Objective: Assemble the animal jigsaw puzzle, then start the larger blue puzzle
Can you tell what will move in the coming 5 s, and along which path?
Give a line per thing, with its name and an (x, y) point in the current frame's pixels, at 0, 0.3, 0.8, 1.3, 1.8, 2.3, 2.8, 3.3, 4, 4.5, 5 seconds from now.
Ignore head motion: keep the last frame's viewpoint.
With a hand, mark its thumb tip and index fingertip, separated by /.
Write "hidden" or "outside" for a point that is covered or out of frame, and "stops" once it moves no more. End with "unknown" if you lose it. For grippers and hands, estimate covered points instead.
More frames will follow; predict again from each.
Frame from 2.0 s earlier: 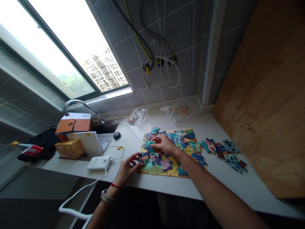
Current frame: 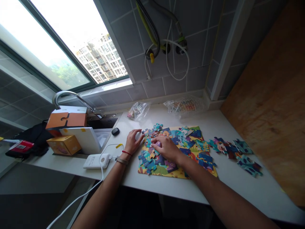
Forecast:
brown bear puzzle piece: hidden hidden hidden hidden (155, 134) (160, 131) (154, 140) stops
left hand: (143, 134)/(142, 131) (139, 133)/(141, 132) (153, 133)/(153, 126) (151, 133)/(153, 127) (149, 130)/(148, 125) (146, 127)/(151, 130) (148, 129)/(151, 136) (148, 129)/(152, 136) (151, 132)/(154, 134) stops
right hand: (152, 145)/(150, 144) (153, 145)/(151, 146) (159, 140)/(157, 135) (159, 141)/(157, 137) (154, 139)/(159, 138) (160, 132)/(162, 134) (155, 139)/(160, 143) (153, 139)/(160, 143) (152, 138)/(160, 142) (152, 137)/(159, 141) (152, 139)/(158, 140)

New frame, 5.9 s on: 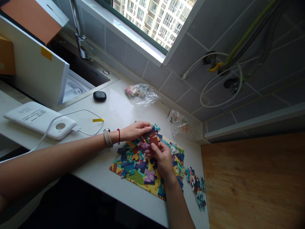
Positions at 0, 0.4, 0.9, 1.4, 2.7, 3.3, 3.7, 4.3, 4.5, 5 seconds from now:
dark blue and brown puzzle piece: (152, 132) (151, 133) (152, 132) (153, 131) (151, 131) (150, 125) (148, 126) (149, 130) (150, 132) (151, 132)
left hand: (155, 129)/(151, 134) (156, 129)/(151, 134) (156, 130)/(151, 134) (156, 132)/(152, 134) (154, 136)/(151, 131) (154, 130)/(149, 126) (153, 133)/(149, 126) (154, 137)/(150, 132) (154, 139)/(151, 133) (155, 139)/(154, 131)
right hand: (151, 143)/(152, 145) (151, 143)/(151, 146) (151, 143)/(153, 147) (152, 142)/(154, 147) (159, 140)/(156, 143) (175, 139)/(170, 139) (163, 151)/(163, 144) (163, 155)/(164, 146) (164, 156)/(164, 149) (164, 153)/(165, 148)

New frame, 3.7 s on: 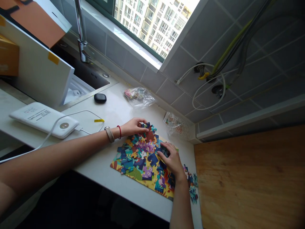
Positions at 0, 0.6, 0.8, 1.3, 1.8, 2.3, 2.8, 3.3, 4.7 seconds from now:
brown bear puzzle piece: (150, 135) (149, 139) (149, 141) (150, 143) (149, 144) (145, 154) (145, 156) (145, 156) (146, 153)
dark blue and brown puzzle piece: (146, 127) (147, 130) (148, 131) (148, 132) (148, 133) (148, 142) (148, 144) (148, 144) (149, 141)
light blue puzzle piece: hidden hidden hidden hidden (166, 151) (162, 142) (159, 144) (161, 144) (160, 142)
left hand: (151, 132)/(147, 127) (152, 136)/(148, 132) (151, 138)/(148, 133) (152, 138)/(151, 132) (152, 139)/(151, 132) (152, 149)/(153, 143) (151, 152)/(153, 144) (151, 152)/(153, 145) (151, 148)/(151, 141)
right hand: (159, 150)/(160, 143) (159, 153)/(160, 145) (160, 154)/(160, 148) (160, 152)/(161, 147) (160, 153)/(162, 149) (163, 143)/(162, 142) stops

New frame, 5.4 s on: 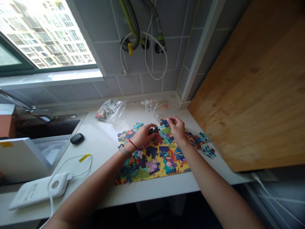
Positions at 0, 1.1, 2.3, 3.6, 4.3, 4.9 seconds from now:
light blue puzzle piece: (168, 121) (161, 124) (159, 127) (155, 131) (159, 131) (158, 131)
left hand: (156, 133)/(157, 128) (156, 137)/(156, 134) (152, 139)/(153, 134) (152, 138)/(154, 135) stops
right hand: (166, 118)/(167, 119) (162, 122)/(161, 122) (161, 125)/(160, 126) (158, 132)/(156, 130) (165, 125)/(162, 126) (165, 126)/(167, 130)

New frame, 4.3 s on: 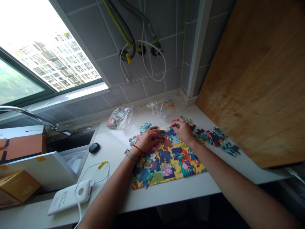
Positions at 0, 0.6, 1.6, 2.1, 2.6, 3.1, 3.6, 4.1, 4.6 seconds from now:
purple and teal puzzle piece: hidden hidden hidden (149, 150) (156, 136) (164, 130) (164, 125) stops
left hand: (162, 140)/(164, 139) (163, 139)/(164, 137) (151, 162)/(153, 153) (147, 155)/(147, 152) (156, 137)/(152, 139) (169, 162)/(171, 142) (184, 196)/(188, 173) (175, 198)/(174, 176) (175, 180)/(180, 164)
right hand: (174, 126)/(170, 127) (173, 127)/(176, 130) (169, 125)/(176, 129) (170, 125)/(176, 128) (160, 136)/(163, 134) (164, 131)/(162, 126) (166, 126)/(166, 121) stops

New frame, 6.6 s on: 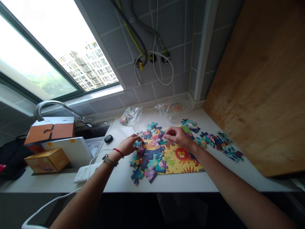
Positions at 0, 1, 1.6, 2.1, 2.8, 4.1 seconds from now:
purple and teal puzzle piece: (163, 139) (168, 138) (175, 138) (175, 144) (178, 154) (176, 150)
teal leafy puzzle piece: (139, 144) (149, 143) (173, 153) (172, 156) stops
left hand: (137, 149)/(142, 142) (150, 144)/(149, 141) (171, 153)/(173, 150) (169, 158)/(173, 156) (170, 161)/(167, 155) (169, 162)/(168, 158)
right hand: (162, 136)/(166, 136) (169, 133)/(171, 134) (175, 133)/(178, 134) (174, 138)/(177, 139) (176, 150)/(181, 151) (173, 145)/(178, 146)

